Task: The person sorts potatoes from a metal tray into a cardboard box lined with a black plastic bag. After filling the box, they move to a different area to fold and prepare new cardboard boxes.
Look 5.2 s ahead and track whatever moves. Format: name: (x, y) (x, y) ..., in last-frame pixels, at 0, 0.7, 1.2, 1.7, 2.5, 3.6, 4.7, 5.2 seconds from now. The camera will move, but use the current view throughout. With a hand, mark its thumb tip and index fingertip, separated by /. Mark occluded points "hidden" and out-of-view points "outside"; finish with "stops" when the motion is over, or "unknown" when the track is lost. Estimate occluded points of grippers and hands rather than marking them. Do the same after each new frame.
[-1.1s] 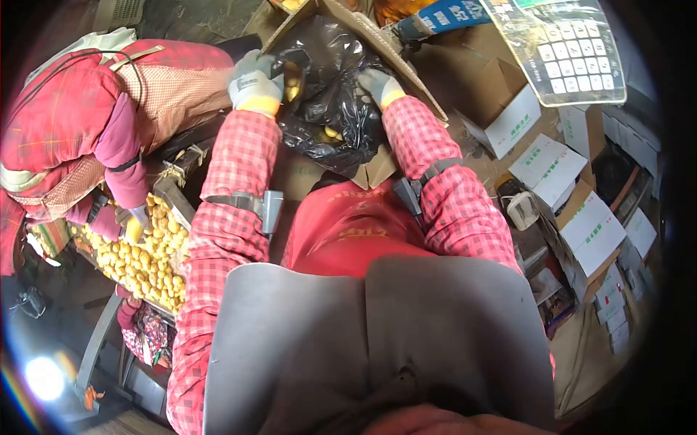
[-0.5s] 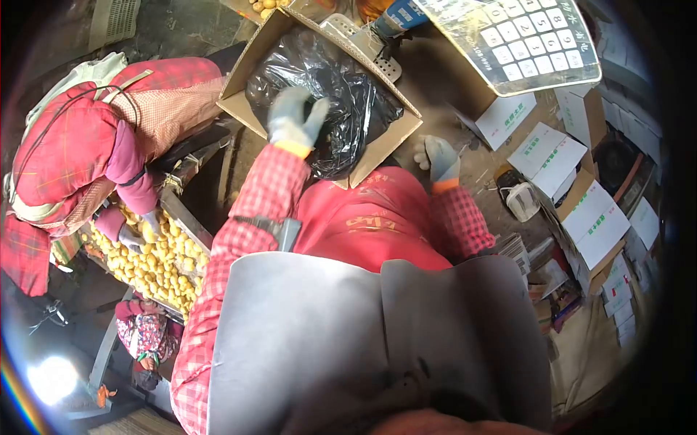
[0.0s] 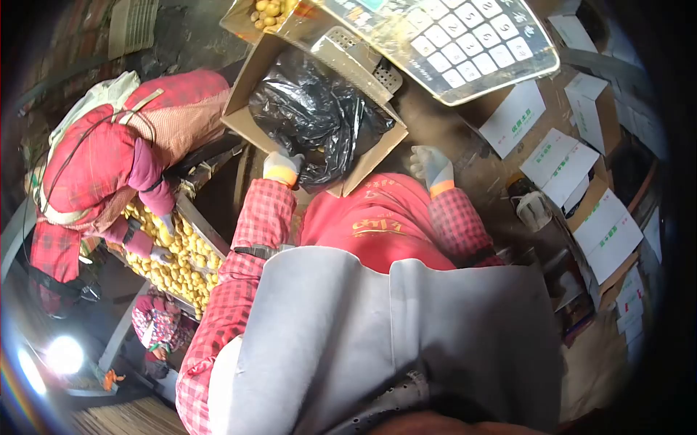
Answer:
open cardboard box: (316, 111) (311, 122) (305, 116) (321, 134) (460, 230) (560, 231) (595, 230) (592, 218)
black plastic bag of potatoes: (316, 114) (325, 121) (314, 113) (326, 134) (471, 243) (574, 250) (607, 245) (606, 234)
left hand: (300, 153)/(284, 155) (311, 75)/(282, 70) (243, 85)/(230, 84) (257, 164)/(246, 161) (414, 220)/(402, 210) (565, 191)/(563, 179) (634, 241)/(634, 233) (631, 211)/(630, 203)
right hand: (418, 146)/(413, 149) (357, 160)/(374, 169) (359, 180)/(370, 188) (395, 178)/(397, 176) (498, 287)/(499, 286) (555, 294)/(550, 295) (555, 257)/(558, 252) (557, 258)/(556, 254)

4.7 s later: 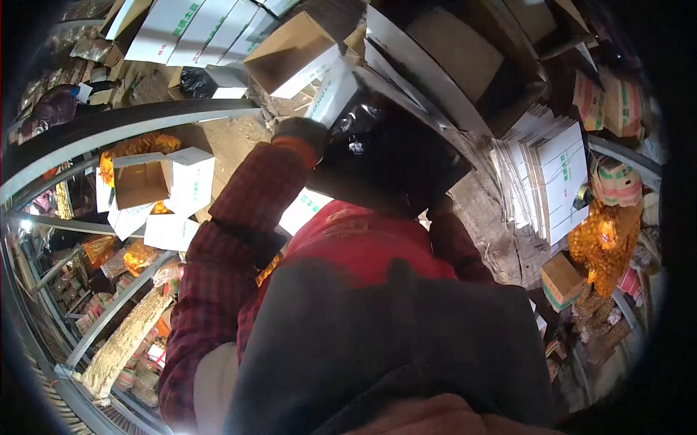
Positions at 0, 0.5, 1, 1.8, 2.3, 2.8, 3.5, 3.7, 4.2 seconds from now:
open cardboard box: (383, 147) (368, 155) (368, 159) (381, 128) (391, 128) stops
black plastic bag of potatoes: (381, 147) (365, 154) (370, 148) (381, 115) (389, 143) stops
white sheet of card: hidden hidden hidden hidden hidden hidden (412, 180) (425, 181) (436, 194)
left hand: (319, 135)/(310, 136) (292, 151)/(286, 151) (294, 145)/(282, 147) (334, 87)/(328, 80) (257, 203)/(251, 204) (315, 251)/(312, 245) (353, 280)/(349, 276) (350, 279)/(347, 276) (343, 259)/(340, 257)
right hand: (429, 207)/(430, 193) (422, 214)/(422, 209) (424, 207)/(425, 203) (403, 189)/(410, 191) (422, 196)/(428, 188) (445, 228)/(446, 232) (415, 180)/(421, 179) (429, 182)/(437, 181) (440, 213)/(448, 200)

